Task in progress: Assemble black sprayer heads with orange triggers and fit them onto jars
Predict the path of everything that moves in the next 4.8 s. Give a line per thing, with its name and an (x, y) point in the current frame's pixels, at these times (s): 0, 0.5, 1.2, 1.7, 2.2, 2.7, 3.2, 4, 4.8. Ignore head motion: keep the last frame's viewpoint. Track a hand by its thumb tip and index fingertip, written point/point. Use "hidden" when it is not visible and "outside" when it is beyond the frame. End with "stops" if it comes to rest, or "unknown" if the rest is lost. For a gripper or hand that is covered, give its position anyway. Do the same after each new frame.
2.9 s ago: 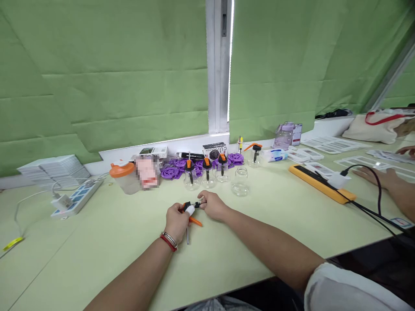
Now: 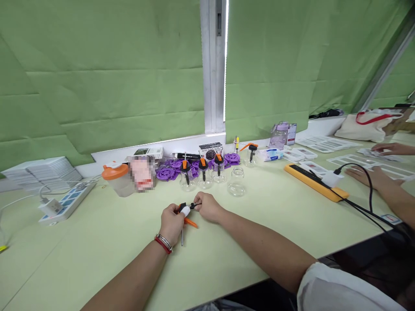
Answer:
black sprayer head with metal spout: (182, 206) (181, 208) (181, 207) (180, 206) (166, 206) stops
orange trigger lever: (191, 222) (190, 223) (189, 222) (188, 223) (172, 221) (163, 215) stops
black pump tube: (195, 205) (195, 205) (194, 204) (196, 205) (207, 200) (208, 200) stops
left hand: (188, 210)/(184, 211) (188, 209)/(184, 211) (187, 210)/(183, 211) (185, 209)/(181, 211) (169, 206)/(164, 210) (189, 213)/(190, 201) (196, 213)/(198, 208) (196, 204)/(200, 204) (201, 194)/(206, 196)
right hand: (196, 208)/(193, 204) (196, 208)/(194, 204) (196, 208)/(194, 204) (196, 207)/(194, 202) (206, 204)/(205, 202) (208, 203)/(207, 201) (207, 203)/(207, 201) (212, 201)/(209, 200) (211, 201)/(206, 196)

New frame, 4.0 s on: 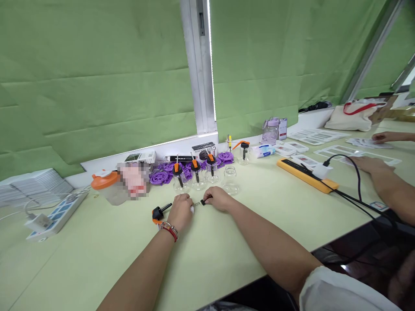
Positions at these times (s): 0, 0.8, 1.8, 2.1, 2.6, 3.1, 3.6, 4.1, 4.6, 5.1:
black sprayer head with metal spout: (158, 213) (158, 213) (158, 213) (158, 213) (160, 216) (168, 213) (179, 216) (185, 231) (165, 235) (157, 210)
orange trigger lever: (157, 222) (157, 222) (157, 222) (157, 222) (165, 224) (157, 241) (172, 220) (176, 228) (173, 231) (158, 227)
small metal piston rod: hidden hidden hidden hidden hidden (176, 213) (188, 218) (186, 215) (185, 212) (171, 214)
small metal spring: (196, 204) hidden (204, 195) (203, 197) stops
left hand: (190, 207)/(194, 207) (195, 197)/(200, 199) (198, 195)/(203, 196) (198, 196)/(204, 198) (164, 198)/(161, 198) (165, 222)/(169, 205) (176, 224)/(182, 207) (183, 240)/(190, 212) (164, 243)/(174, 217) (160, 216)/(159, 206)
right hand: (207, 202)/(204, 202) (206, 203)/(200, 198) (208, 195)/(203, 194) (208, 195)/(204, 195) (208, 196)/(204, 196) (193, 205)/(191, 209) (187, 219)/(189, 225) (187, 216)/(195, 220) (191, 200)/(195, 209) (181, 221)/(179, 225)

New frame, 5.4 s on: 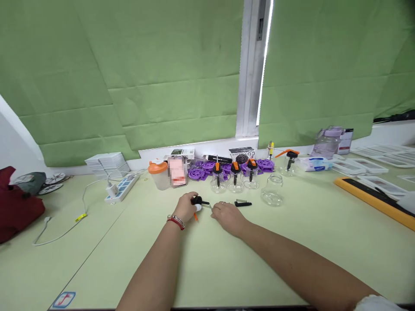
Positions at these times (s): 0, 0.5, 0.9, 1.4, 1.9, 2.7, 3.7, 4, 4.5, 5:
black sprayer head with metal spout: (196, 200) (213, 192) (222, 182) (217, 187) (185, 190) (171, 200) (168, 202) stops
orange trigger lever: (196, 216) (205, 214) (199, 216) (204, 216) (218, 207) stops
black sprayer head with orange trigger: (217, 168) (217, 168) (217, 168) (217, 168) (217, 168) (217, 168) (218, 167) (210, 164) (211, 206) (207, 207)
clear plastic jar: (218, 184) (218, 184) (218, 184) (218, 184) (218, 184) (218, 184) (221, 183) (217, 181) (211, 240) (204, 241)
left hand: (199, 206)/(199, 195) (205, 205)/(209, 196) (194, 202)/(197, 200) (199, 195)/(198, 187) (186, 192)/(184, 192) (175, 203)/(169, 203) (220, 173)/(218, 161) (217, 169)/(211, 156) (214, 204)/(215, 201) (213, 200)/(212, 206)
right hand: (213, 213)/(215, 214) (221, 197)/(224, 202) (231, 189)/(231, 193) (227, 192)/(227, 195) (219, 199)/(218, 197) (234, 188)/(231, 188) (242, 191)/(237, 187) (244, 187)/(240, 191) (234, 193)/(240, 205) (233, 197)/(234, 207)

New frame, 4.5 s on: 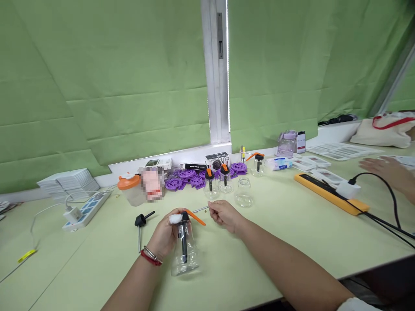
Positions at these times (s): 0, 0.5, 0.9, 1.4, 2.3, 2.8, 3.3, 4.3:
black sprayer head with orange trigger: (184, 219) (180, 220) (179, 220) (180, 222) (179, 220) (178, 219) (171, 216) (171, 217)
clear plastic jar: (185, 255) (179, 257) (179, 255) (179, 257) (179, 256) (178, 255) (178, 246) (196, 220)
left hand: (185, 216)/(188, 213) (186, 212)/(186, 219) (186, 212)/(185, 219) (186, 212)/(184, 220) (185, 212)/(185, 219) (183, 210)/(183, 220) (175, 207)/(176, 213) (174, 207)/(177, 209)
right hand: (207, 202)/(213, 213) (206, 206)/(208, 216) (204, 206)/(208, 214) (203, 208)/(208, 213) (204, 210)/(207, 209) (203, 204)/(207, 210) (209, 216)/(207, 221) (200, 210)/(203, 215)

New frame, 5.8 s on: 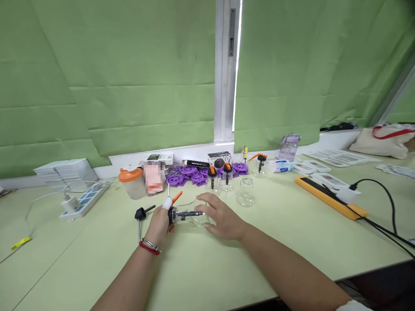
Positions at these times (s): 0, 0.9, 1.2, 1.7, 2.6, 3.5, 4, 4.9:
black sprayer head with orange trigger: (172, 214) (179, 201) (182, 196) (187, 201) (170, 209) (183, 218) (193, 213) (191, 218)
clear plastic jar: (197, 214) (214, 203) (216, 204) (220, 208) (257, 206) (260, 197) stops
right hand: (206, 223)/(196, 209) (221, 210)/(215, 200) (220, 218)/(218, 193) (221, 223)/(217, 198) (255, 219)/(264, 202) (202, 225)/(193, 216) (209, 215)/(205, 211) (206, 220)/(202, 217)

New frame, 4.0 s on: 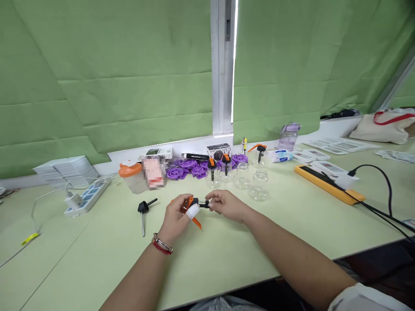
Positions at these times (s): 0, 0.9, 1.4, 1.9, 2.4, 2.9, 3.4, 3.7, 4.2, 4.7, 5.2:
left hand: (197, 206)/(195, 198) (198, 213)/(194, 211) stops

